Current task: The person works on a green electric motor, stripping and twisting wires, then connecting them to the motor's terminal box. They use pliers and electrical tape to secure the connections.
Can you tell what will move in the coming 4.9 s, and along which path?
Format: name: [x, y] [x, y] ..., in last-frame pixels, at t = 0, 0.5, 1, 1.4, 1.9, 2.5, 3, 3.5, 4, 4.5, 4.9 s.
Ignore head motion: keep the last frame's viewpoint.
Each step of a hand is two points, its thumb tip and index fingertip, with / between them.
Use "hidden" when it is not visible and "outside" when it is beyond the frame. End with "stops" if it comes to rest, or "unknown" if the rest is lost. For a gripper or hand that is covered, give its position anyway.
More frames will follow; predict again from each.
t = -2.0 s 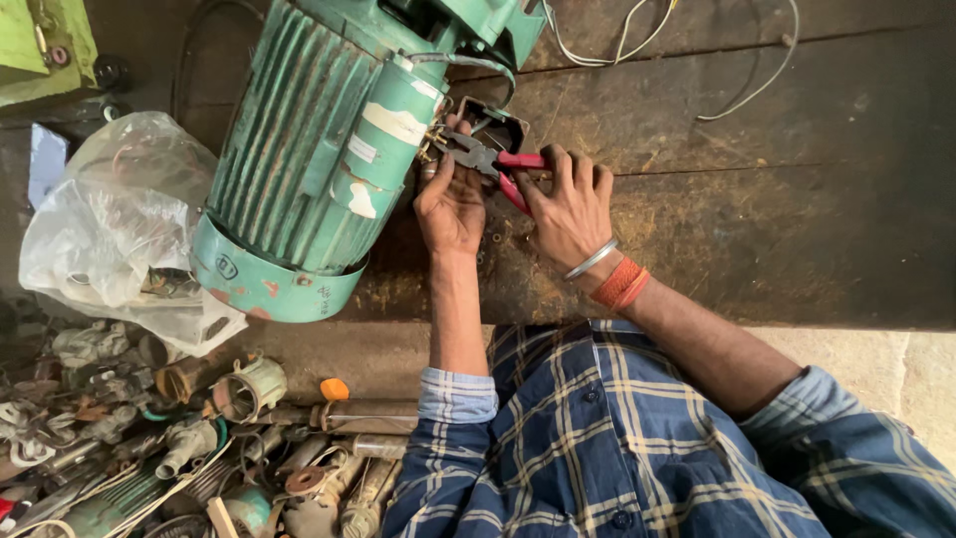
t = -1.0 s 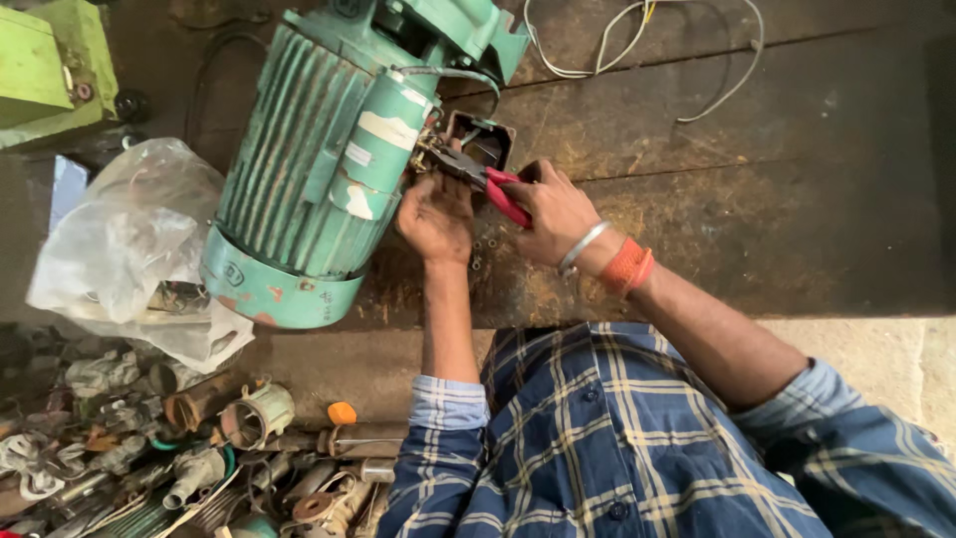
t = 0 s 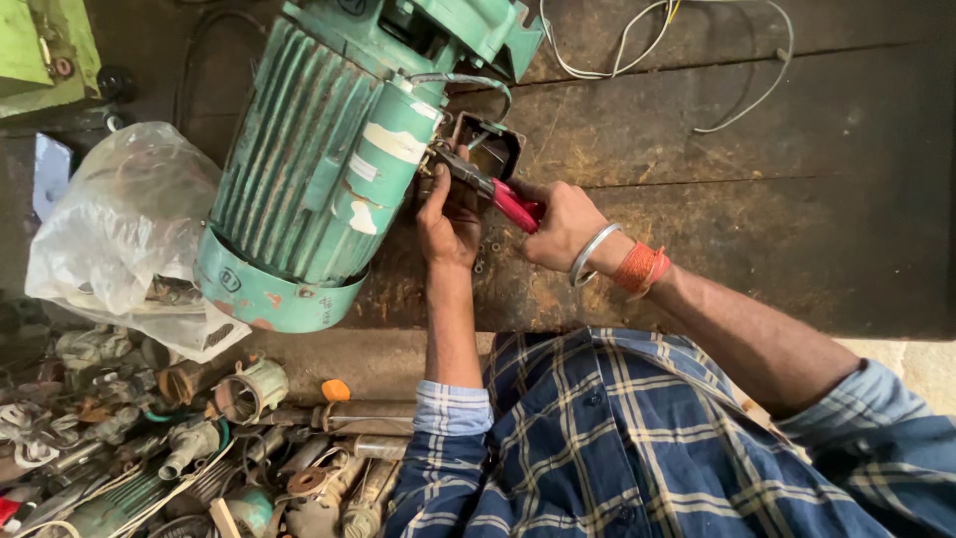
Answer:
red-handled combination pliers: [490, 187] [496, 191] [672, 281] [658, 295] [647, 303] stops
white electrical wire: [783, 57] [783, 57] [783, 57] [783, 57] [660, 85] [575, 369] [479, 416] [467, 397] [506, 395] [392, 535] [519, 412]
green-handled long-nose pliers: hidden hidden hidden hidden [535, 60] [535, 60] [535, 60] [535, 60] [535, 60] [535, 60] [750, 169]
left hand: [440, 171]/[445, 146] [441, 170]/[444, 141] [397, 174]/[426, 148] [395, 186]/[423, 164] [547, 333]/[551, 310] [432, 422]/[444, 414] [435, 415]/[442, 398] [460, 450]/[469, 433] [464, 485]/[476, 462] outside [508, 449]/[542, 435]
right hand: [530, 240]/[511, 189] [527, 240]/[507, 207] [672, 332]/[686, 259] [687, 341]/[687, 278] [684, 196]/[680, 186] [647, 340]/[652, 323] [690, 307]/[719, 307] [708, 248]/[729, 251] [629, 331]/[619, 313] [616, 31]/[637, 19] [904, 52]/[877, 59]

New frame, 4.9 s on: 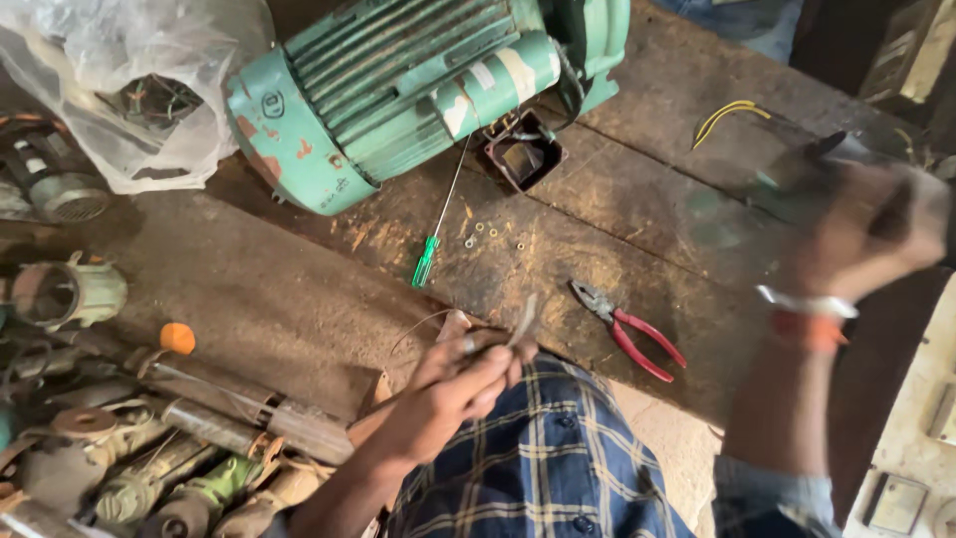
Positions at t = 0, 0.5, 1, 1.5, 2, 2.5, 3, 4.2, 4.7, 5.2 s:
white electrical wire: [520, 326] [592, 266] [646, 266] [683, 266] [670, 292] [693, 295] [710, 358] [649, 260] [658, 290] [669, 307]
green-handled long-nose pliers: [799, 187] [747, 336] [705, 347] [671, 343] [673, 339] [667, 342] [698, 365] [635, 334] [644, 363] [657, 347]
left hand: [498, 354]/[526, 357] [561, 291]/[564, 293] [601, 296]/[602, 288] [631, 293]/[628, 288] [650, 321]/[649, 305] [644, 323]/[649, 310] [650, 370]/[657, 376] [587, 275]/[602, 304] [611, 309]/[609, 316] [630, 332]/[625, 330]
right hand: [873, 180]/[850, 184] [725, 337]/[714, 334] [658, 385]/[655, 347] [652, 418]/[635, 371] [654, 419]/[634, 342] [646, 388]/[645, 353] [646, 367]/[685, 354] [604, 395]/[592, 346] [654, 444]/[612, 363] [649, 424]/[601, 344]

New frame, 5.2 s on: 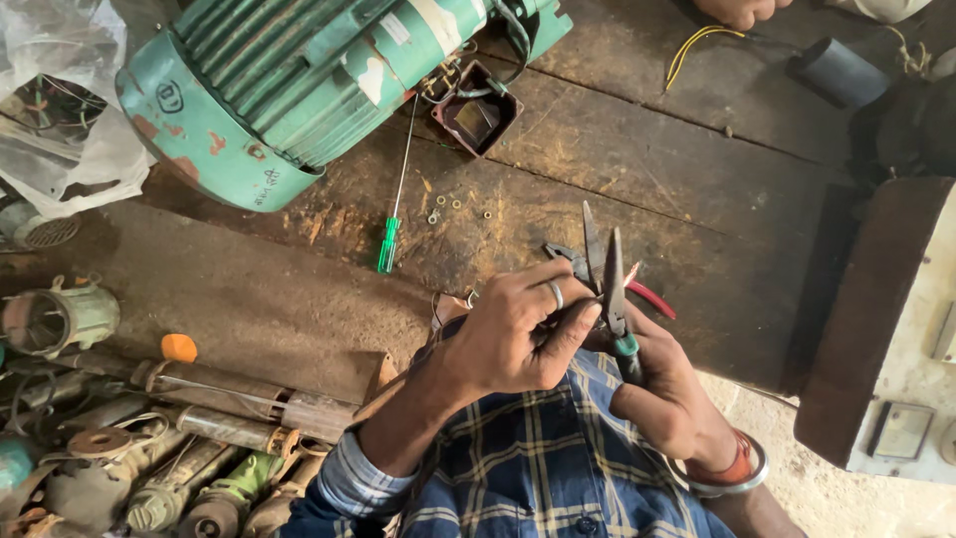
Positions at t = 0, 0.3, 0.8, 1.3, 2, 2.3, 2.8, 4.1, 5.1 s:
white electrical wire: [609, 293] [612, 299] [606, 362] [603, 301] [510, 243] [554, 269] [563, 299] [359, 399] [640, 468]
green-handled long-nose pliers: [618, 329] [615, 333] [615, 342] [588, 339] [743, 273] [676, 256] [713, 283] stops
left hand: [592, 313]/[587, 312] [591, 317]/[592, 316] [566, 350]/[562, 382] [574, 282]/[565, 323] [473, 237]/[504, 271] [531, 269]/[534, 307] [529, 287]/[550, 261] [326, 416]/[334, 380] [627, 480]/[655, 485]
right hand: [629, 406]/[570, 326] [617, 384]/[578, 340] [611, 351]/[625, 308] [573, 396]/[563, 399] [667, 312]/[670, 318] [664, 297]/[686, 276] [593, 326]/[550, 316] [383, 409]/[391, 386] [672, 496]/[669, 466]

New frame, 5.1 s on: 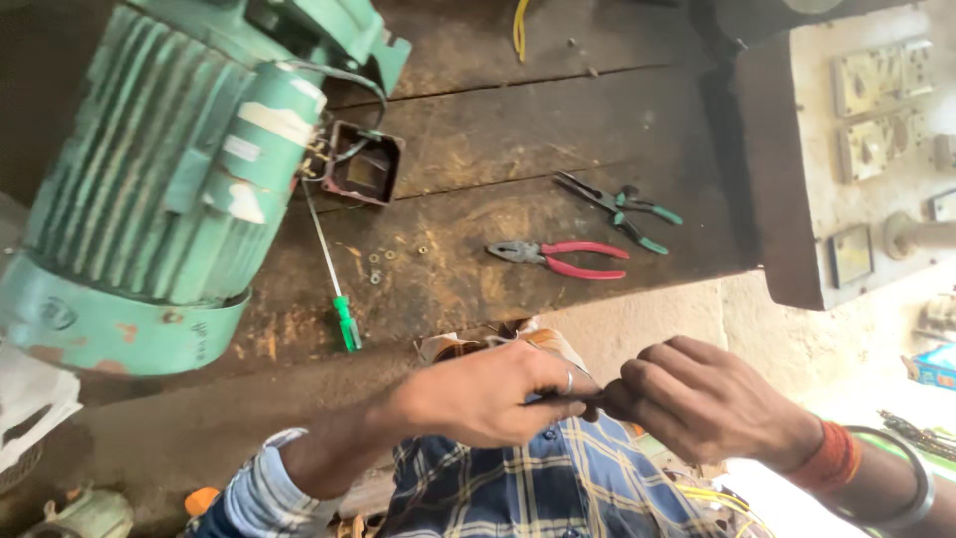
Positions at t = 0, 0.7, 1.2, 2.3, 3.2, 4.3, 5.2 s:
red-handled combination pliers: [544, 254] [544, 254] [544, 254] [544, 254] [544, 254] [544, 254] [549, 230]
white electrical wire: [589, 398] [625, 355] [614, 358] [593, 347] [584, 327] [574, 352] [533, 327]
left hand: [575, 415]/[605, 407] [613, 372]/[620, 357] [594, 370]/[605, 350] [577, 361]/[589, 342] [565, 341]/[574, 318] [559, 358]/[569, 366] [532, 330]/[533, 323]
right hand: [632, 409]/[616, 383] [635, 367]/[646, 344] [634, 365]/[641, 346] [627, 359]/[636, 332] [609, 356]/[608, 337] [611, 357]/[596, 353] [584, 272]/[571, 234]

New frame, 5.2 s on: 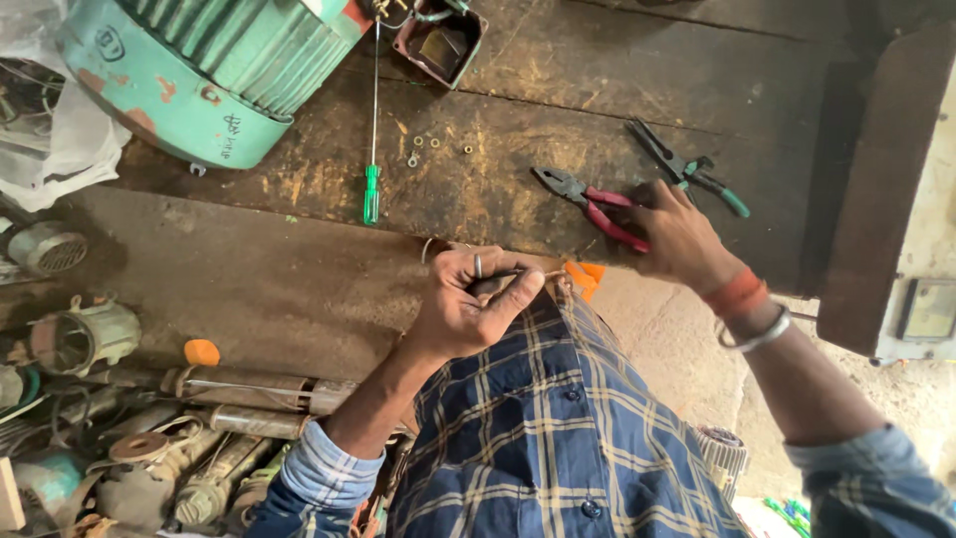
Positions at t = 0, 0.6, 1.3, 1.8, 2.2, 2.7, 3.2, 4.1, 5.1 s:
red-handled combination pliers: [587, 199] [703, 311] [718, 324] [700, 412] [657, 252] [610, 175] stops
white electrical wire: [538, 276] [576, 309] [585, 318] [593, 355] [507, 261] [503, 266] [398, 374] [595, 420] [581, 287]
left hand: [536, 279]/[539, 274] [571, 303]/[583, 311] [580, 326]/[593, 321] [566, 367]/[598, 348] [506, 237]/[522, 233] [425, 183]/[428, 179] unknown
right hand: [609, 253]/[609, 210] [723, 320]/[746, 280] [771, 354]/[761, 319] [768, 483]/[745, 477] [676, 311]/[656, 271] [530, 281]/[518, 288] [657, 373]/[663, 375] [587, 326]/[577, 309] [572, 314]/[578, 316]

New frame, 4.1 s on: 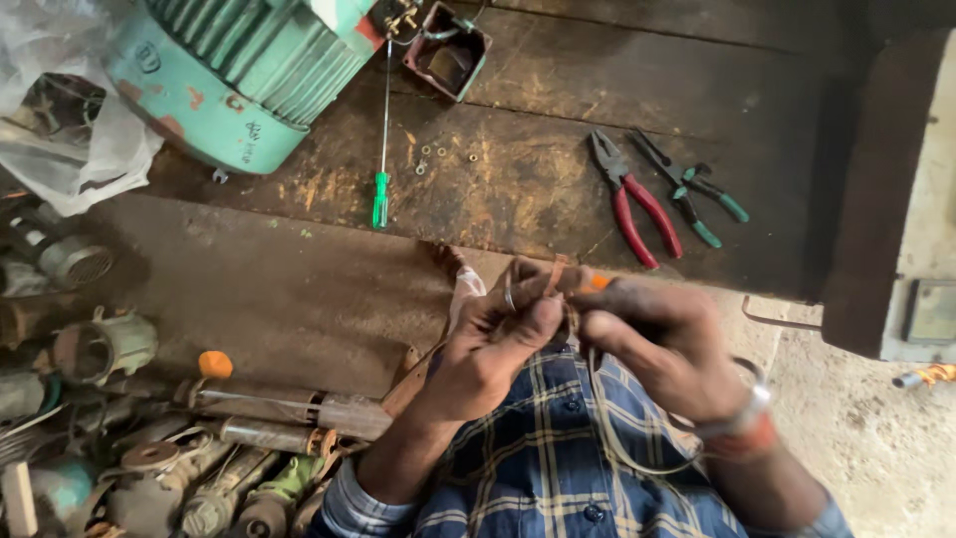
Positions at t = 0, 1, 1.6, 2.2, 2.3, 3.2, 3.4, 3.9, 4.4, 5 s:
white electrical wire: [605, 418] [591, 288] [562, 279] [540, 341] [550, 339] [595, 352] [597, 354] [597, 360] [606, 414] [500, 190]
green-handled long-nose pliers: [683, 182] [683, 182] [683, 182] [692, 204] [686, 217] [643, 282] [645, 288] [657, 300] [658, 313] [655, 348]
left hand: [539, 301]/[568, 272] [569, 311]/[575, 309] [548, 295]/[555, 295] [486, 278]/[492, 282] [488, 276]/[492, 273] [603, 294]/[617, 281] [598, 298]/[616, 289] [607, 316]/[607, 322] [607, 312]/[618, 330] [599, 327]/[618, 304]
right hand: [597, 327]/[586, 310] [582, 316]/[589, 318] [552, 313]/[551, 303] [681, 244]/[692, 220] [671, 254]/[684, 241] [641, 301]/[639, 270] [644, 294]/[636, 272] [629, 296]/[648, 266] [644, 314]/[658, 288] [682, 438]/[630, 411]

